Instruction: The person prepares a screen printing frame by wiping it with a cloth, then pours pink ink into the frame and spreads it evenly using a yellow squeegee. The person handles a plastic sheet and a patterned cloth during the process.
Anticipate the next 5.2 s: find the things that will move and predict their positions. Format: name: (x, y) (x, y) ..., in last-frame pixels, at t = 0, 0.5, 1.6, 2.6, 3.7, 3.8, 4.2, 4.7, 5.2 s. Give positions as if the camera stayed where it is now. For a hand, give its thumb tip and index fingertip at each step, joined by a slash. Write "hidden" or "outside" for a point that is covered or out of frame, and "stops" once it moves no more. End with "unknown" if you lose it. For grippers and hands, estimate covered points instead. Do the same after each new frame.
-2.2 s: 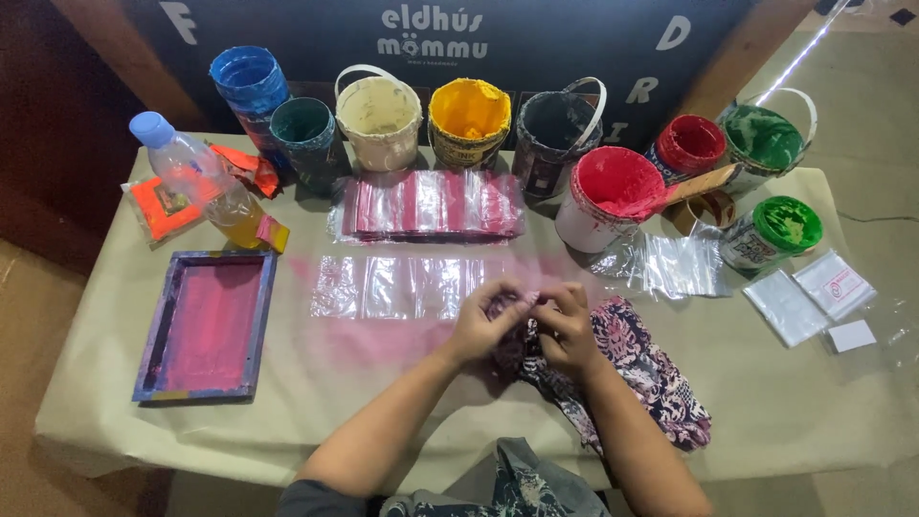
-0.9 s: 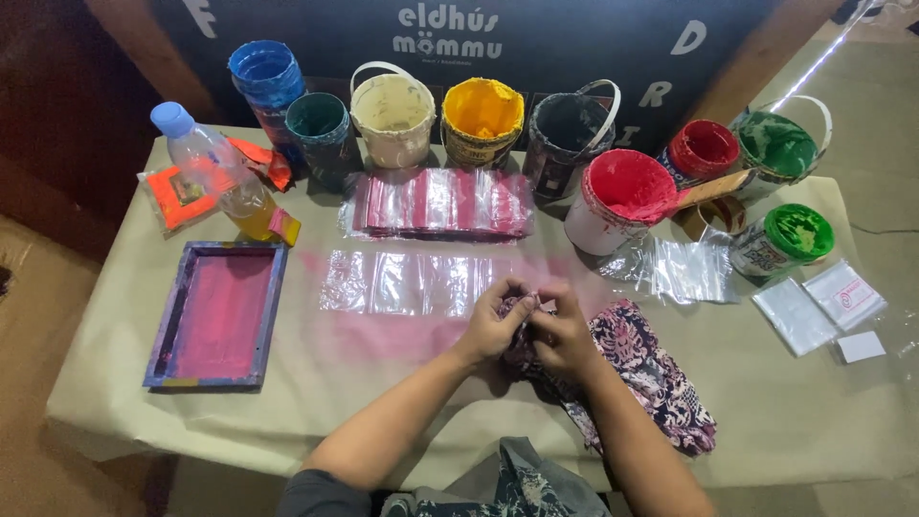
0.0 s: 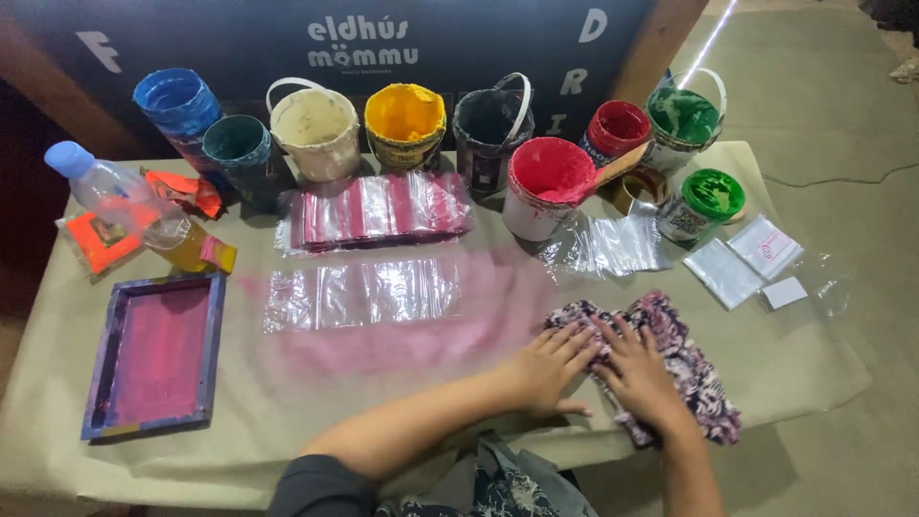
patterned floral cloth: (663, 365) (657, 340) (568, 314) (568, 314) (637, 348) (617, 347) (593, 357) (559, 356) (561, 356)
blue screen printing frame with pink mesh: (155, 355) (155, 355) (218, 379) (443, 327) (486, 338) (485, 339) (489, 342) (487, 329) (489, 332)
left hand: (598, 413)/(598, 341) (600, 368)/(614, 337) (228, 468)/(197, 462) (358, 312)/(345, 313) (423, 313)/(410, 309) (424, 313)/(409, 308) (422, 319)/(410, 313) stops
right hand: (589, 363)/(593, 320) (647, 344)/(630, 318) (279, 319)/(248, 292) (521, 294)/(510, 268) (538, 295)/(533, 281) (506, 304)/(501, 287) (494, 311)/(493, 300) (429, 320)/(433, 308) (449, 313)/(441, 307)

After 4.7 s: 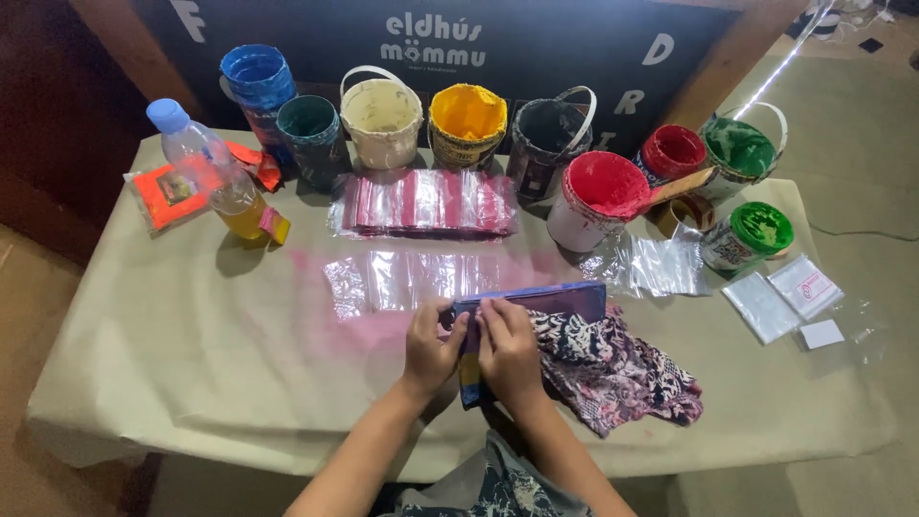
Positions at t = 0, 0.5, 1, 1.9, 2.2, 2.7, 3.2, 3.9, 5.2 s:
patterned floral cloth: (610, 366) (612, 367) (632, 376) (619, 372) (638, 380) (625, 377) (647, 386) (611, 378) (603, 382)
right hand: (476, 317)/(481, 305) (495, 312)/(489, 305) (541, 302)/(541, 297) (514, 315)/(506, 300) (555, 304)/(549, 291) (516, 317)/(508, 306) (578, 306)/(573, 300) (494, 327)/(493, 316) (471, 380)/(457, 371)

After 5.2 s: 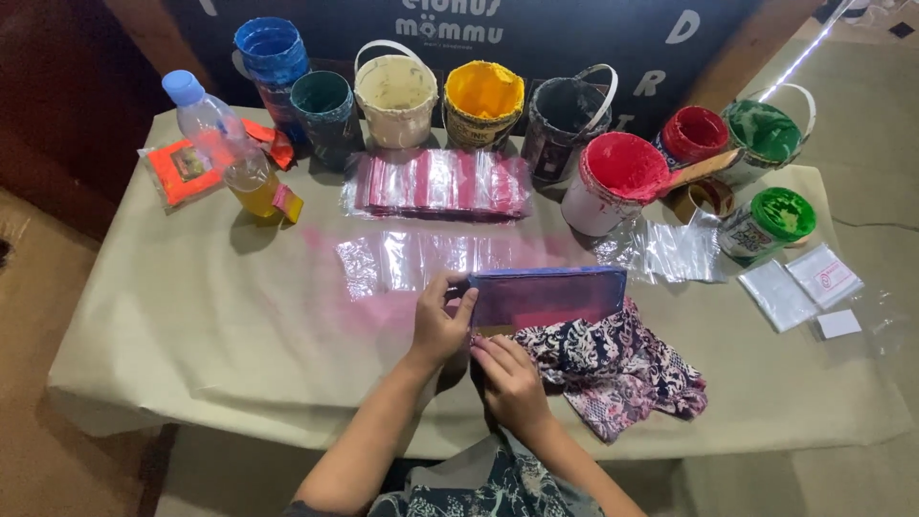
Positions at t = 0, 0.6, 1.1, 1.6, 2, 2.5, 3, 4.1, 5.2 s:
patterned floral cloth: (617, 366) (624, 364) (624, 368) (633, 368) (653, 367) (624, 362) (618, 355) (653, 370) (668, 370)
right hand: (483, 362)/(470, 352) (510, 343)/(495, 323) (501, 363)/(493, 340) (524, 343)/(508, 316) (564, 304)/(556, 278) (504, 313)/(492, 285) (489, 321)/(472, 293) (564, 308)/(549, 279) (576, 358)/(563, 333)

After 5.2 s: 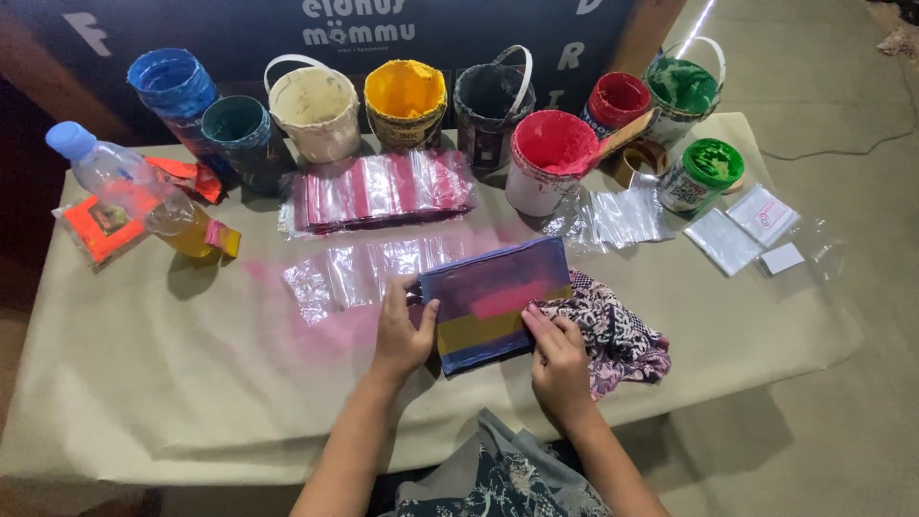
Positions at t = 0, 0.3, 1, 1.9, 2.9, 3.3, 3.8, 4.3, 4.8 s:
patterned floral cloth: (610, 333) (619, 333) (599, 330) (596, 333) (635, 308) (622, 311) (650, 286) stops
blue screen printing frame with pink mesh: (497, 306) (496, 306) (499, 303) (504, 302) (531, 312) (516, 304) (459, 277) (435, 237) (475, 232)
left hand: (437, 300)/(420, 278) (436, 300)/(421, 280) (445, 304)/(427, 280) (449, 307)/(431, 281) (464, 336)/(448, 313) (454, 351)/(448, 350) (484, 360)/(483, 363) (452, 321)/(476, 308) (308, 303)/(293, 270)
right hand: (539, 336)/(521, 314) (558, 325)/(545, 296) (517, 304)/(500, 270) (510, 303)/(484, 269) (692, 273)/(705, 240) (653, 267)/(679, 238) (529, 271)/(518, 272) (487, 228)/(488, 229) (523, 224)/(520, 221)

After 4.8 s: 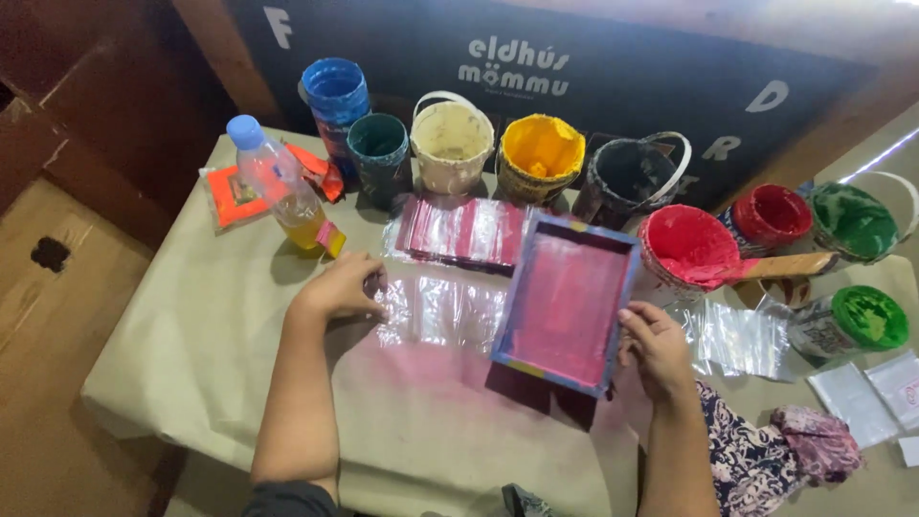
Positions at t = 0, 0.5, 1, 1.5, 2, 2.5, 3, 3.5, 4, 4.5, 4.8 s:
blue screen printing frame with pink mesh: (567, 303) (594, 310) (635, 327) (629, 329) (598, 348) (608, 347) (614, 348) (529, 345) (538, 343) stops
clear plastic sheet: (452, 312) (450, 316) (448, 314) (450, 316) (442, 318) (448, 319) (441, 319) (424, 301) stops
left hand: (386, 323)/(381, 284) (364, 299)/(378, 279) (509, 380)/(534, 330) (510, 407)/(538, 347) (393, 292)/(389, 300) (408, 284)/(410, 277) (516, 387)/(529, 353) (478, 299)/(483, 274) (489, 310)/(491, 280) (490, 314)/(499, 286) (484, 306)/(494, 282)
right hand: (623, 314)/(618, 308) (652, 311)/(652, 308) (703, 327)/(698, 318) (693, 326)/(690, 322) (651, 334)/(650, 327) (661, 332)/(658, 326) (671, 334)/(664, 329) (579, 345)/(576, 343) (585, 338)/(585, 338) (593, 338)/(597, 338) (591, 341)/(594, 338)

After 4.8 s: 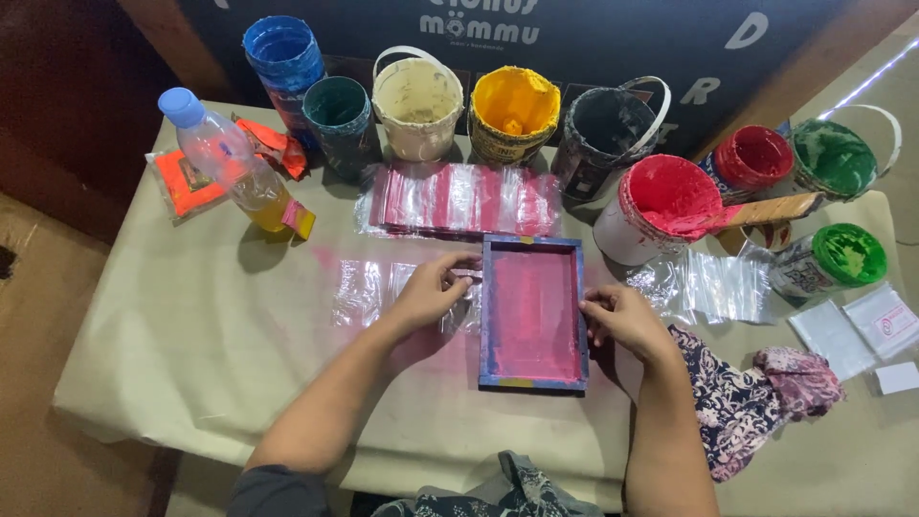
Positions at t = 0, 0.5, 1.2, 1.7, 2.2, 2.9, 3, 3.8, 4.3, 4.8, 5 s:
left hand: (470, 280)/(478, 254) (470, 276)/(477, 254) (461, 280)/(468, 263) (462, 290)/(459, 270) (459, 295)/(459, 272) (460, 294)/(460, 270) (459, 295)/(460, 271) (460, 293)/(459, 270) (460, 294)/(461, 265) (443, 275)/(449, 249) (440, 269)/(447, 256)
right hand: (580, 306)/(584, 302) (578, 305)/(578, 301) (564, 304)/(567, 298) (561, 306)/(566, 292) (561, 312)/(565, 298) (560, 309)/(567, 294) (560, 310)/(566, 295) (558, 305)/(563, 287) (559, 309)/(567, 291) (571, 295)/(573, 285) (572, 295)/(575, 284)

